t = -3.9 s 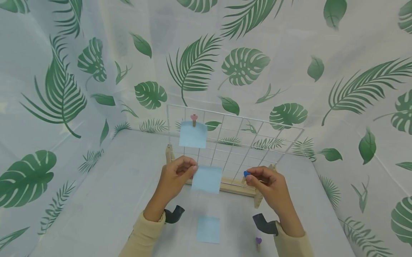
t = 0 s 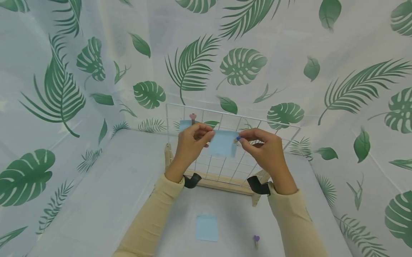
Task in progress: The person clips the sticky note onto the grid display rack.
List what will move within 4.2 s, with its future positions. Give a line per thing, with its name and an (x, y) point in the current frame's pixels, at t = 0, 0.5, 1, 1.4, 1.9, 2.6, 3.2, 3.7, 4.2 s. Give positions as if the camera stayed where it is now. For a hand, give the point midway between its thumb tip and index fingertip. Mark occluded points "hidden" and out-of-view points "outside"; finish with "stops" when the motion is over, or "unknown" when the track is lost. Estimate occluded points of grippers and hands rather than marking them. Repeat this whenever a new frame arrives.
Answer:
blue heart clothespin: (237, 140) (237, 134) (232, 128) (228, 126) stops
left hand: (220, 132) (222, 130) (222, 128) (222, 127) (221, 131) (218, 138) (219, 148) (216, 157) (213, 162)
right hand: (248, 138) (248, 133) (243, 125) (237, 123) (244, 126) (240, 138) (244, 150) (248, 159) (251, 168)

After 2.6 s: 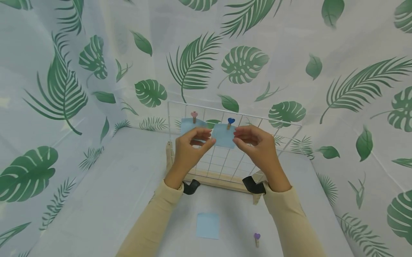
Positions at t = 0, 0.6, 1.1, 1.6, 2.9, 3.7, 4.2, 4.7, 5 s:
left hand: (220, 136) (220, 146) (217, 155) (214, 160) (212, 174) (212, 181) (211, 186) (211, 191) (211, 194)
right hand: (242, 136) (245, 148) (249, 157) (252, 166) (256, 178) (260, 186) (259, 192) (261, 198) (261, 200)

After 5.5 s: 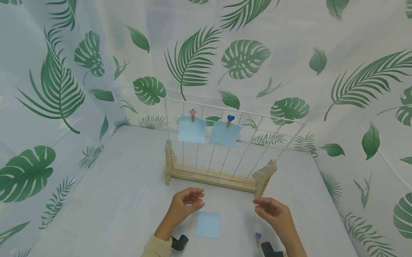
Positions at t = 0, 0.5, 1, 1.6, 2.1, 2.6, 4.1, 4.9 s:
light blue sticky note: (208, 225) (208, 225) (208, 225) (208, 225) (208, 225) (209, 224) (217, 204) (225, 197)
purple heart clothespin: (258, 238) (258, 238) (258, 238) (258, 238) (260, 240) (258, 242) (269, 197) (272, 189)
left hand: (211, 196) (212, 200) (211, 203) (210, 207) (208, 212) (207, 215) (216, 196) (223, 187)
right hand: (262, 204) (262, 207) (263, 214) (264, 225) (263, 233) (263, 236) (276, 196) (278, 187)

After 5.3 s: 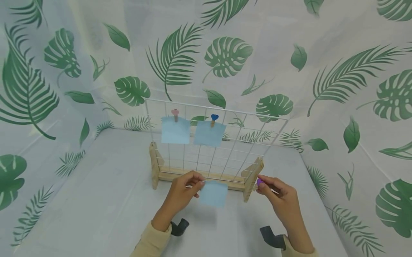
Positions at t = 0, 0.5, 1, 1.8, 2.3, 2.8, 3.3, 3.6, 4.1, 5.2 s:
light blue sticky note: (213, 193) (217, 188) (221, 182) (228, 173) (231, 169) (235, 165) (237, 161) (239, 157) (242, 154) (245, 145)
purple heart clothespin: (258, 183) (258, 179) (259, 177) (259, 171) (259, 169) (261, 168) (262, 163) (262, 158) (263, 151) (262, 138)
left hand: (212, 182) (215, 175) (218, 170) (225, 161) (230, 157) (232, 152) (235, 149) (236, 145) (239, 142) (242, 134)
right hand: (265, 181) (265, 178) (266, 177) (267, 170) (267, 168) (269, 167) (271, 162) (271, 156) (272, 150) (273, 136)

